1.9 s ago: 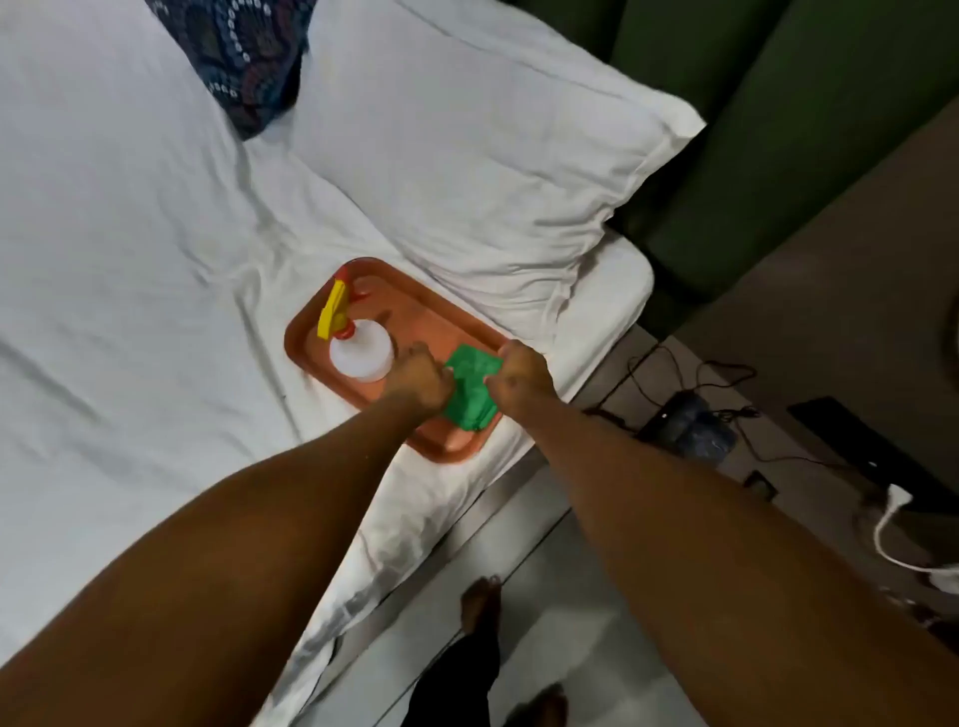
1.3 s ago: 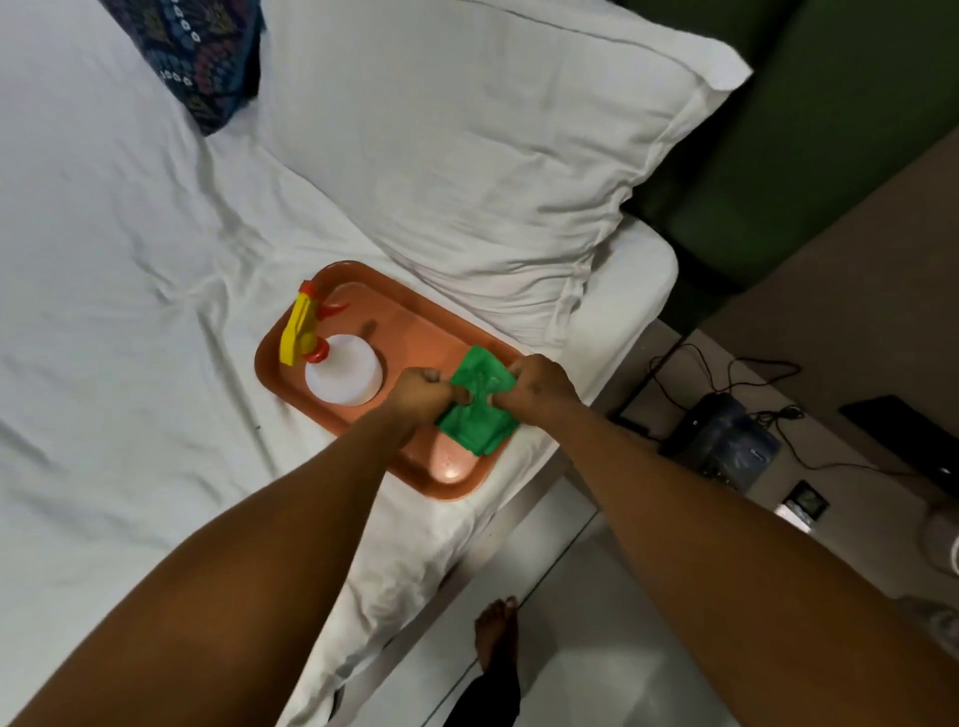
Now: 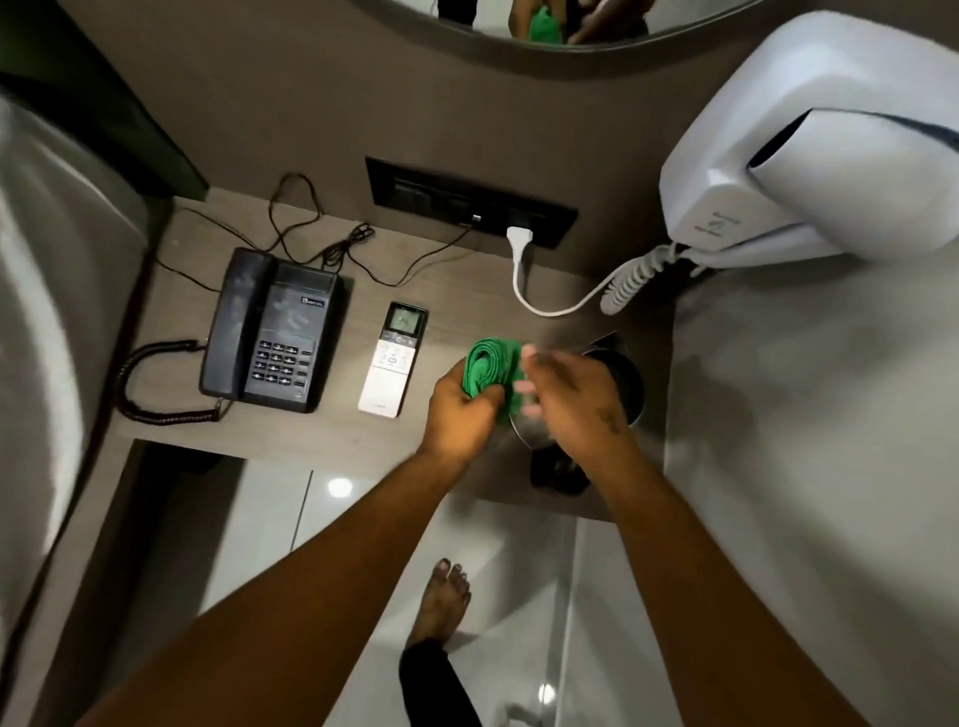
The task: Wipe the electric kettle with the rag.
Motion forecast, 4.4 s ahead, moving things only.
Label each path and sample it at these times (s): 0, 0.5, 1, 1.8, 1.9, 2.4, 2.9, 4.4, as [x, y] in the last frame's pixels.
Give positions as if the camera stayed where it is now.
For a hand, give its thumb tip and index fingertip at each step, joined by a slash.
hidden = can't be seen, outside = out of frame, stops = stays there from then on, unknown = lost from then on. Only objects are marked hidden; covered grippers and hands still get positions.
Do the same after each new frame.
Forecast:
green cleaning rag: [491, 372] [524, 358] [551, 353] [565, 347] [571, 344] [520, 412] [560, 347] [535, 403]
left hand: [494, 394]/[495, 370] [521, 364]/[530, 354] [544, 340]/[558, 337] [574, 327]/[579, 337] [567, 327]/[576, 334] [512, 397]/[510, 384] [577, 331]/[585, 347] [563, 411]/[545, 371]
right hand: [545, 350]/[533, 351] [620, 346]/[622, 330] stops

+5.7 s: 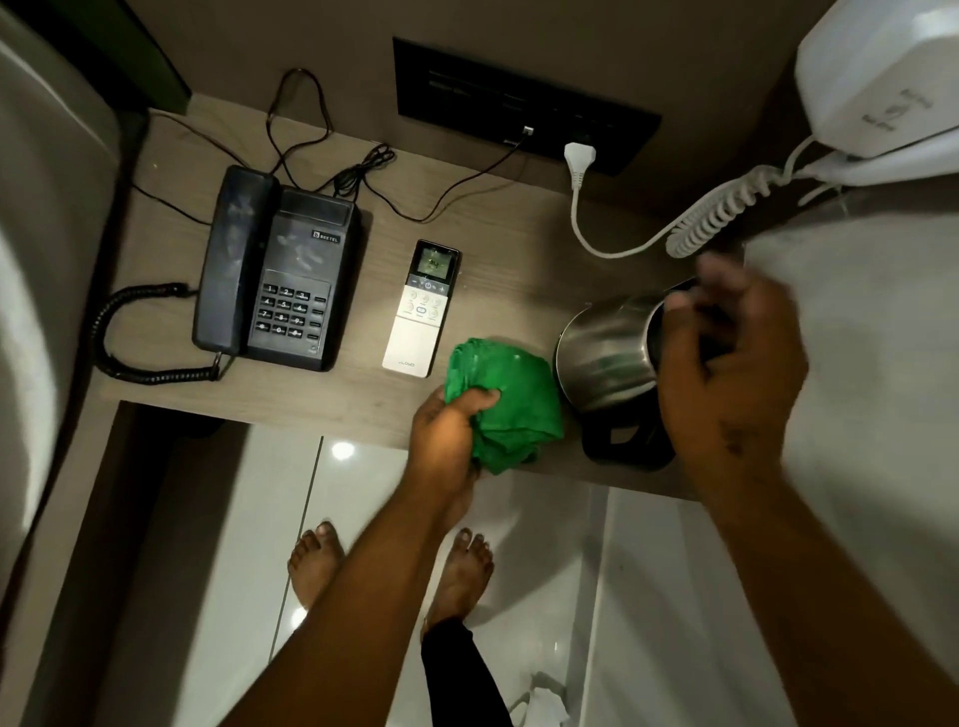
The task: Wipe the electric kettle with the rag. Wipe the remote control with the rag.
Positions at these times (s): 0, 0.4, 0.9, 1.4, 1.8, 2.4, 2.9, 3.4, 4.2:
green cleaning rag: [505, 402] [543, 316] [641, 273] [576, 309] [576, 381] [491, 385] [485, 258] [417, 272] [411, 333]
left hand: [496, 401]/[491, 377] [549, 338]/[543, 317] [640, 297]/[637, 272] [584, 325]/[575, 302] [590, 412]/[570, 373] [467, 385]/[487, 363] [435, 364]/[385, 343] [437, 368]/[397, 352] [427, 382]/[403, 368]
right hand: [677, 299]/[715, 256] [706, 256]/[706, 251] [726, 261]/[724, 242] [726, 263]/[724, 242] [725, 264]/[721, 244] [613, 276]/[661, 244] [475, 273]/[487, 241] [422, 294]/[415, 271] [405, 355]/[407, 349]

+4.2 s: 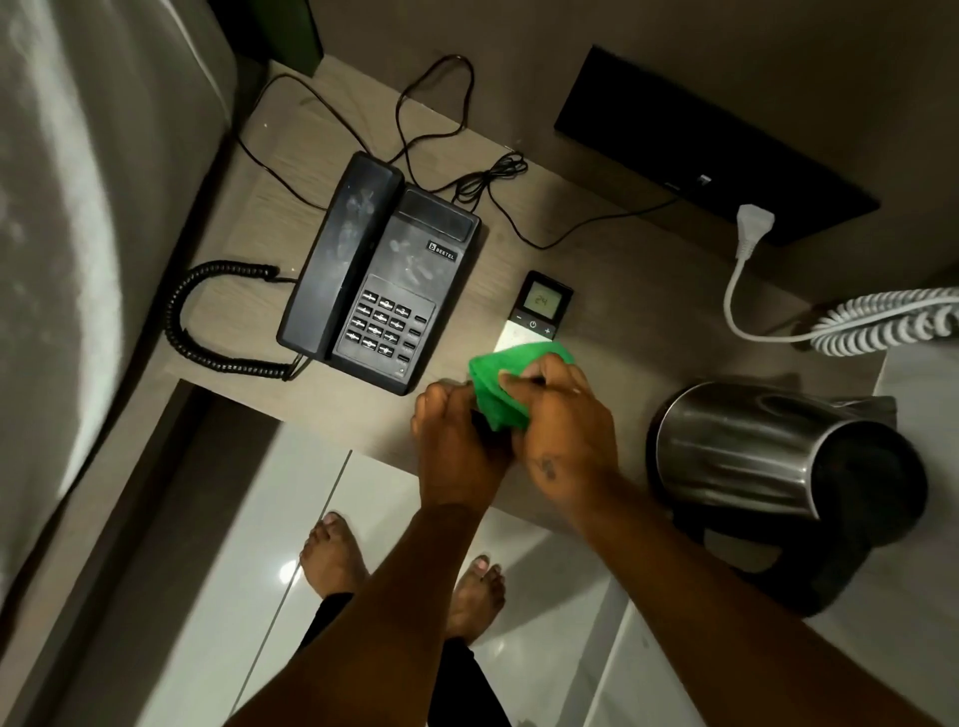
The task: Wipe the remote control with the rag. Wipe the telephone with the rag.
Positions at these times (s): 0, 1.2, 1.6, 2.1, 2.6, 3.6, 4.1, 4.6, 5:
green cleaning rag: [512, 378] [506, 351] [520, 321] [415, 218] [409, 276] [435, 224] [406, 343] [421, 221] [400, 327]
left hand: [509, 427]/[485, 404] [524, 414]/[486, 390] [484, 431]/[390, 368] [419, 380]/[284, 301] [413, 371]/[291, 303] [413, 377]/[289, 307] [410, 376]/[289, 307] [413, 379]/[289, 307] [403, 370]/[288, 306]
right hand: [500, 401]/[505, 395] [512, 377]/[520, 349] [526, 350]/[526, 305] [448, 251]/[426, 206] [412, 321]/[383, 262] [452, 266]/[432, 202] [368, 363]/[374, 325] [429, 270]/[418, 211] [369, 348]/[374, 316]

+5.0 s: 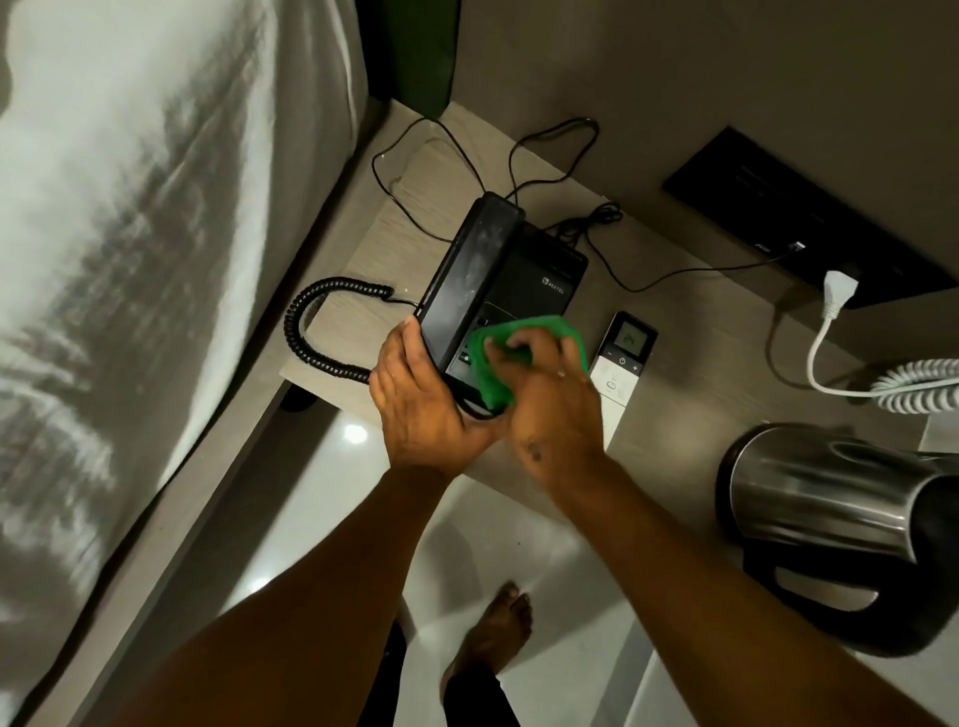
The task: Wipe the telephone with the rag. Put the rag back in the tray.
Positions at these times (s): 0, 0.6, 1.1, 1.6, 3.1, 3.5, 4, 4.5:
green cleaning rag: [518, 354] [521, 181] [441, 336] [477, 215] [523, 339] [520, 346] [528, 459] outside
left hand: [512, 394]/[404, 324] [444, 374]/[400, 338] [442, 376]/[413, 345] [446, 372]/[410, 348] [322, 490]/[320, 471] [321, 487]/[317, 469] [377, 431]/[360, 398] outside
right hand: [488, 371]/[494, 342] [528, 217]/[528, 169] [432, 376]/[418, 320] [485, 251]/[484, 199] [538, 374]/[498, 343] [520, 415]/[485, 373] [529, 486]/[526, 435] outside

